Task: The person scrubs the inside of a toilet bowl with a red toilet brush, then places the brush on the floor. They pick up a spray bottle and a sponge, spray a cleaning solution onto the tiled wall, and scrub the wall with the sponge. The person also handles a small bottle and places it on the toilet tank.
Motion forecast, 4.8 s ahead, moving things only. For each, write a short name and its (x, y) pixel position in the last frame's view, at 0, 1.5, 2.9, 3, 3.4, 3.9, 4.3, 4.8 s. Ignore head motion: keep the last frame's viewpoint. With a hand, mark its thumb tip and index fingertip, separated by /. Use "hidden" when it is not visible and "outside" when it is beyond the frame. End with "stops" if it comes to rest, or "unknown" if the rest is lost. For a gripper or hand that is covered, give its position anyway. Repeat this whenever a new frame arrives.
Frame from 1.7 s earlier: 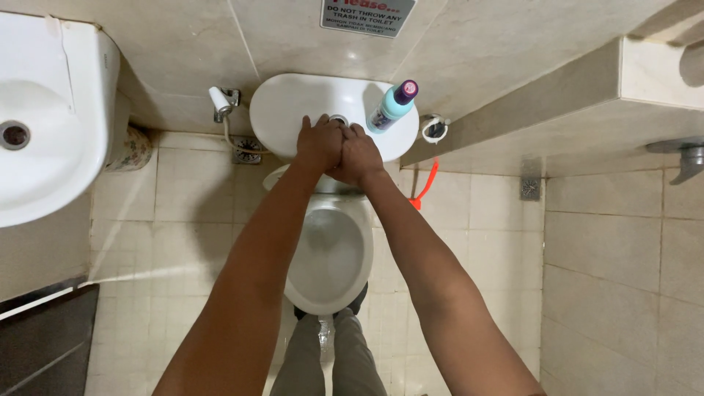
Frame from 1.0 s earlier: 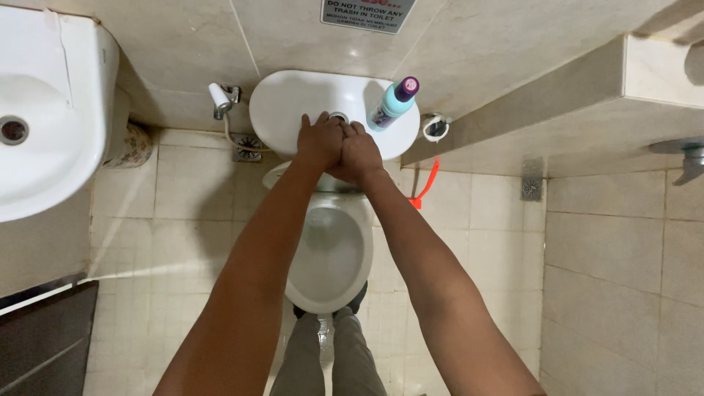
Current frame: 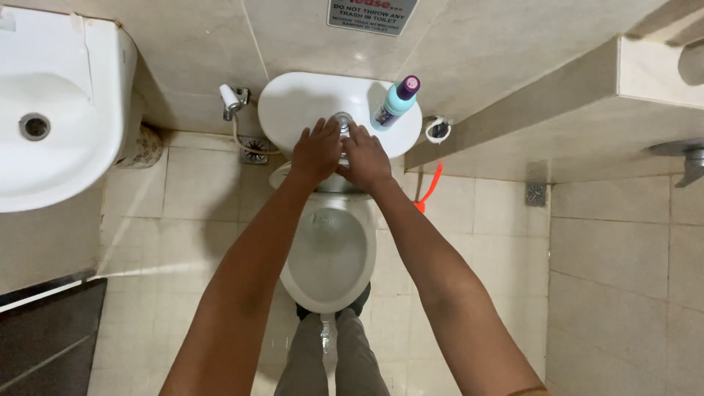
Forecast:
white toilet lid and seat: (329, 180) (307, 229) (313, 270) (310, 267) (301, 281) stops
left hand: (339, 149)/(337, 127) (301, 233)/(305, 223) (303, 351)/(309, 333) (302, 350)/(309, 333) (306, 352)/(313, 336) (313, 365)/(321, 347) (315, 393)/(329, 376) outside
right hand: (337, 172)/(341, 146) (332, 235)/(320, 216) (331, 357)/(316, 337) (330, 359)/(315, 339) (329, 359)/(316, 339) (325, 370)/(322, 351) outside outside

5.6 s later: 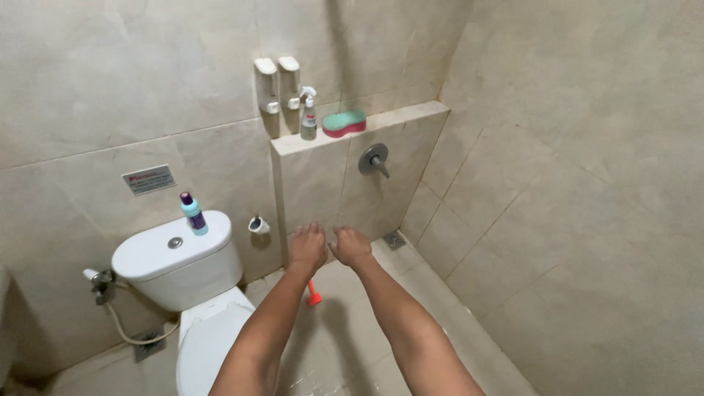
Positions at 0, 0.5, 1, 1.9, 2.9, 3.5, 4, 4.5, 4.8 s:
clear spray bottle with white trigger: (309, 118) (309, 118) (309, 118) (317, 98) (398, 76) (438, 76) (418, 71) (425, 84) (441, 91)
left hand: (321, 244)/(318, 226) (335, 185)/(334, 170) (333, 132)/(329, 118) (328, 85)/(319, 71) (406, 57)/(405, 44) (458, 49)/(454, 44) (442, 42)/(437, 34) (450, 52)/(439, 47) (456, 67)/(446, 61)
right hand: (330, 244)/(335, 231) (341, 179)/(343, 170) (336, 123)/(337, 119) (324, 82)/(322, 70) (405, 53)/(405, 46) (453, 50)/(447, 48) (428, 54)/(427, 41) (436, 55)/(431, 50) (458, 58)/(453, 56)

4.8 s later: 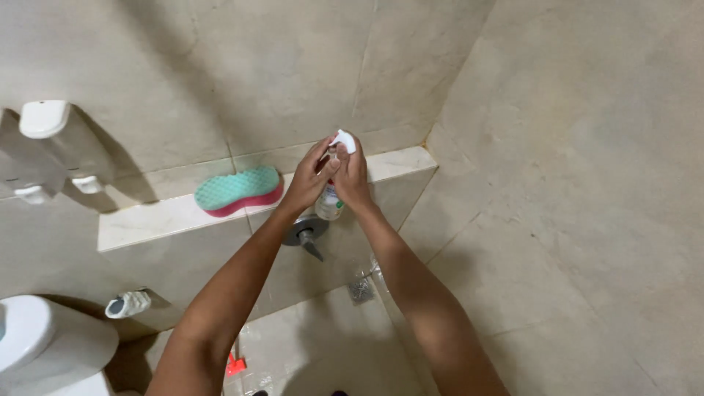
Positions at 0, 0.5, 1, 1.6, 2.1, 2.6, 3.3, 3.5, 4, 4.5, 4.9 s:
clear spray bottle with white trigger: (332, 185) (363, 196) (361, 206) (365, 186) (371, 188) (370, 193) (358, 184) (364, 182) (340, 189) (330, 182) (326, 183)
left hand: (337, 161)/(330, 136) (381, 168)/(363, 149) (368, 176)/(359, 174) (379, 159)/(368, 142) (393, 166)/(381, 149) (392, 173)/(381, 159) (385, 159)/(385, 144) (387, 163)/(389, 144) (372, 165)/(374, 143) (354, 154)/(353, 134) (350, 153)/(348, 133)
right hand: (339, 145)/(338, 131) (350, 175)/(356, 159) (343, 187)/(358, 163) (344, 168)/(353, 155) (359, 154)/(363, 152) (364, 157)/(365, 163) (370, 139)/(371, 134) (372, 138)/(376, 135) (360, 140)/(363, 135) (331, 132)/(332, 123) (339, 147)/(330, 127)

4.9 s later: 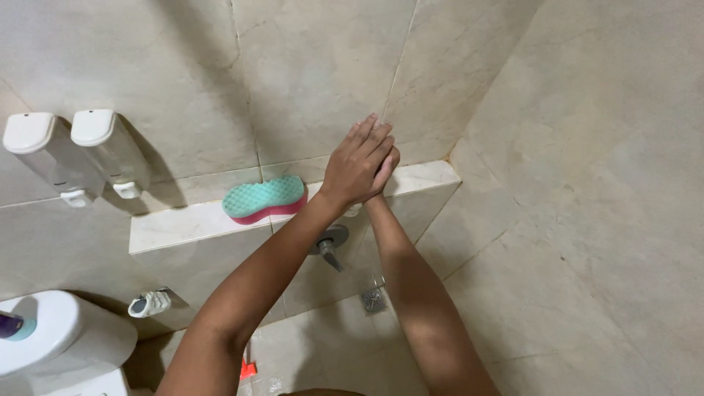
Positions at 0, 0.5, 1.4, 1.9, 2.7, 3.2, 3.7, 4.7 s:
clear spray bottle with white trigger: (359, 187) (378, 186) (351, 164) (355, 172) (351, 180) (346, 173) (340, 161) (268, 165)
left hand: (390, 158)/(390, 138) (393, 157)/(399, 134) (363, 143)/(362, 132) (372, 136)/(364, 141) (369, 146)/(360, 154) (364, 133)/(355, 142) (357, 120)/(348, 132) (276, 121)/(261, 138)
right hand: (372, 151)/(365, 130) (411, 127)/(390, 131) (386, 151)/(385, 140) (345, 162)/(347, 162) (338, 166)/(349, 162) (339, 151)/(357, 129) (328, 142)/(336, 124) (253, 132)/(275, 111)

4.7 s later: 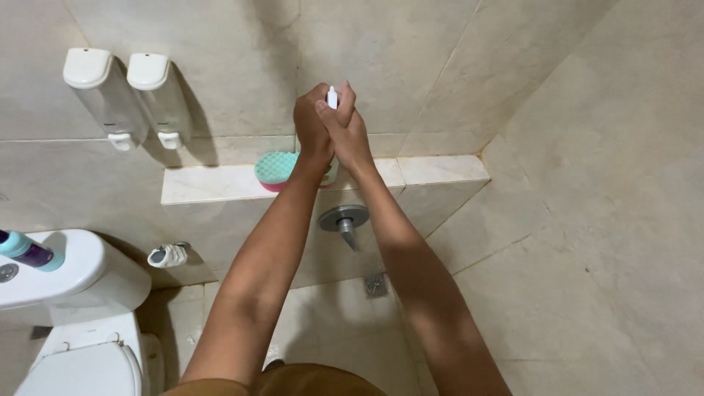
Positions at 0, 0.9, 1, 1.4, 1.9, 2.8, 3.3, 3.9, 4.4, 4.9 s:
clear spray bottle with white trigger: (331, 139) (325, 144) (335, 152) (394, 192) (490, 224) (506, 191) (502, 223) (506, 227) (531, 226) (525, 228)
left hand: (350, 94)/(331, 110) (339, 98)/(323, 116) (350, 103)/(333, 121) (422, 127)/(399, 145) (494, 208)/(490, 175) (511, 205)/(502, 190) (534, 200)/(520, 207) (537, 199)/(528, 210) (551, 201)/(543, 183) (552, 205)/(561, 177)
right hand: (324, 102)/(342, 83) (316, 113)/(326, 110) (327, 117)/(339, 108) (413, 167)/(398, 139) (498, 194)/(516, 173) (528, 143)/(520, 165) (524, 178)/(518, 184) (526, 187)/(523, 197) (551, 199)/(554, 196) (546, 200)/(548, 197)

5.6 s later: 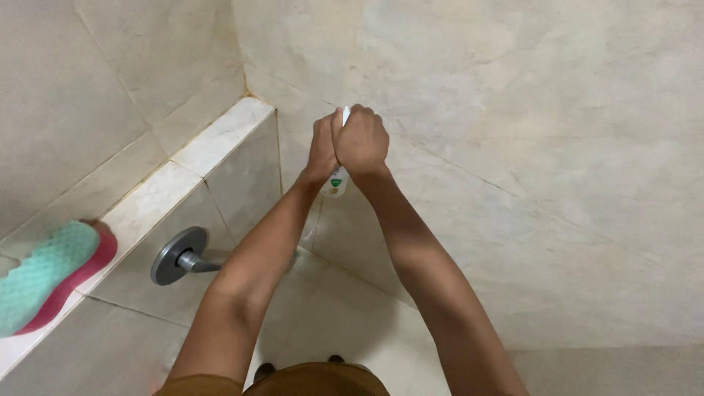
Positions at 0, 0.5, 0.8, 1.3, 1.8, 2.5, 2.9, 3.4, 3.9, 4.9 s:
clear spray bottle with white trigger: (338, 157) (402, 156) (417, 155) (408, 164) (410, 164) (404, 160) (379, 170) (367, 185) (387, 187) (424, 189)
left hand: (348, 109)/(343, 132) (422, 107)/(416, 130) (436, 106)/(430, 134) (426, 126)/(418, 137) (421, 129)/(419, 144) (412, 124)/(406, 145) (389, 131)/(383, 150) (372, 145)/(371, 166) (393, 160)/(388, 178) (438, 161)/(439, 161)
right hand: (338, 111)/(350, 124) (412, 109)/(427, 120) (430, 109)/(445, 120) (419, 122)/(430, 150) (419, 126)/(426, 140) (409, 130)/(415, 150) (387, 137)/(395, 159) (374, 151)/(384, 168) (391, 158)/(400, 183) (434, 161)/(432, 189)

